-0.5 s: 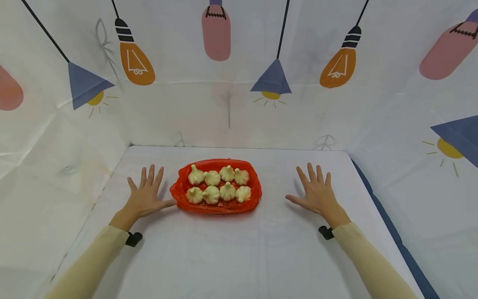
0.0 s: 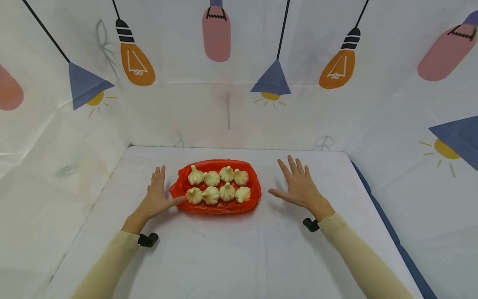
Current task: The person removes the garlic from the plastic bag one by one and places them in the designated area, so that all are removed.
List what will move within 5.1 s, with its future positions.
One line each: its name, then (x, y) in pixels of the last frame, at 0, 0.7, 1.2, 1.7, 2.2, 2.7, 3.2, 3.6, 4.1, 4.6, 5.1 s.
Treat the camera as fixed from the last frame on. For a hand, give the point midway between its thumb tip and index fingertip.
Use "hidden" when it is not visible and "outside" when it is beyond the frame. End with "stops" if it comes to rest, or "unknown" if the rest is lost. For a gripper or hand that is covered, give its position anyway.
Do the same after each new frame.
left hand: (172, 183) (178, 184) (189, 189) (191, 193) stops
right hand: (276, 177) (249, 169) (224, 173) (203, 183) (193, 191) (193, 193) (193, 195) (194, 198) (194, 198) (194, 197) (194, 191)

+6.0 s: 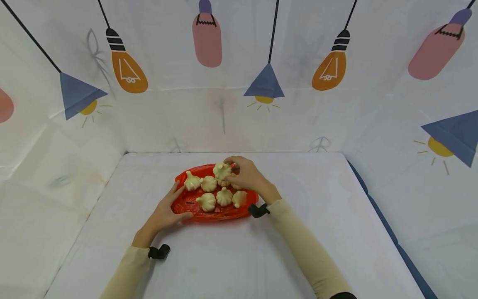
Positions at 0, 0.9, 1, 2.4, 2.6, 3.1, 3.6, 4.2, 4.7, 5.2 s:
white garlic bulb: (222, 172) (261, 165) (263, 168) (266, 175) stops
right hand: (224, 173) (264, 167) (267, 170) (269, 176) (270, 175) (274, 171) (265, 158) (254, 159) (236, 168) (215, 182)

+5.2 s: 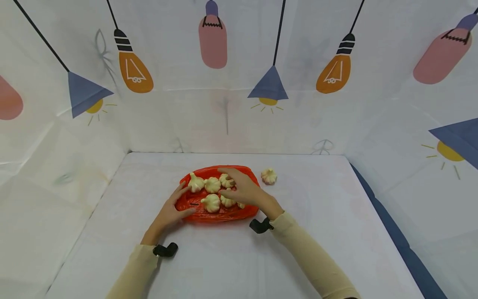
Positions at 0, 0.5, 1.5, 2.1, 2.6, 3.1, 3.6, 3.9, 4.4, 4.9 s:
white garlic bulb: (211, 203) (211, 203) (211, 202) (211, 204) (211, 201) (214, 194) (232, 178) (249, 171) (270, 166) (284, 165)
right hand: (218, 183) (209, 191) (207, 202) (208, 206) (208, 203) (212, 196) (233, 179) (251, 172) (273, 167) (287, 166)

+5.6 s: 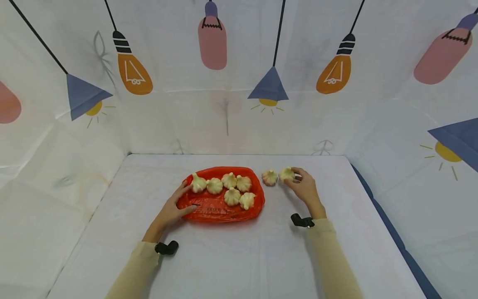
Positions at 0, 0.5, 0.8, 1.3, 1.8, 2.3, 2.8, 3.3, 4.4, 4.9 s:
right hand: (290, 176) (289, 176) (288, 176) (287, 176) (286, 178) (286, 175) (270, 169) (241, 170) (197, 183) (195, 183)

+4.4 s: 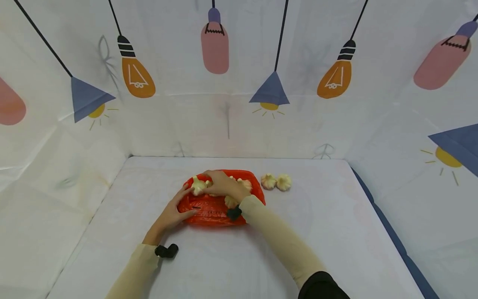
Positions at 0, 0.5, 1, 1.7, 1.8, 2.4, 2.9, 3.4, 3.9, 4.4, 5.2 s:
white garlic bulb with long stem: (199, 187) (199, 187) (199, 187) (199, 187) (199, 187) (200, 180) (208, 170) (236, 160) (264, 166) (288, 172) (305, 181)
right hand: (198, 185) (196, 186) (196, 186) (198, 188) (199, 189) (201, 183) (209, 172) (238, 163) (268, 167) (293, 175) (311, 184)

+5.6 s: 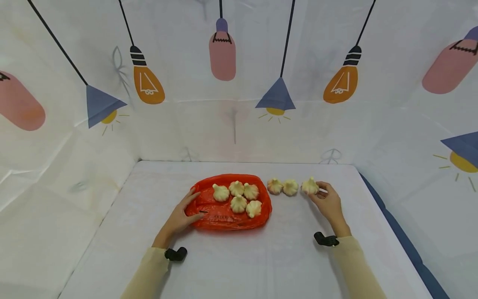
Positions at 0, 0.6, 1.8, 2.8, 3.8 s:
right hand: (316, 190) (312, 190) (317, 190) (318, 186) (251, 181)

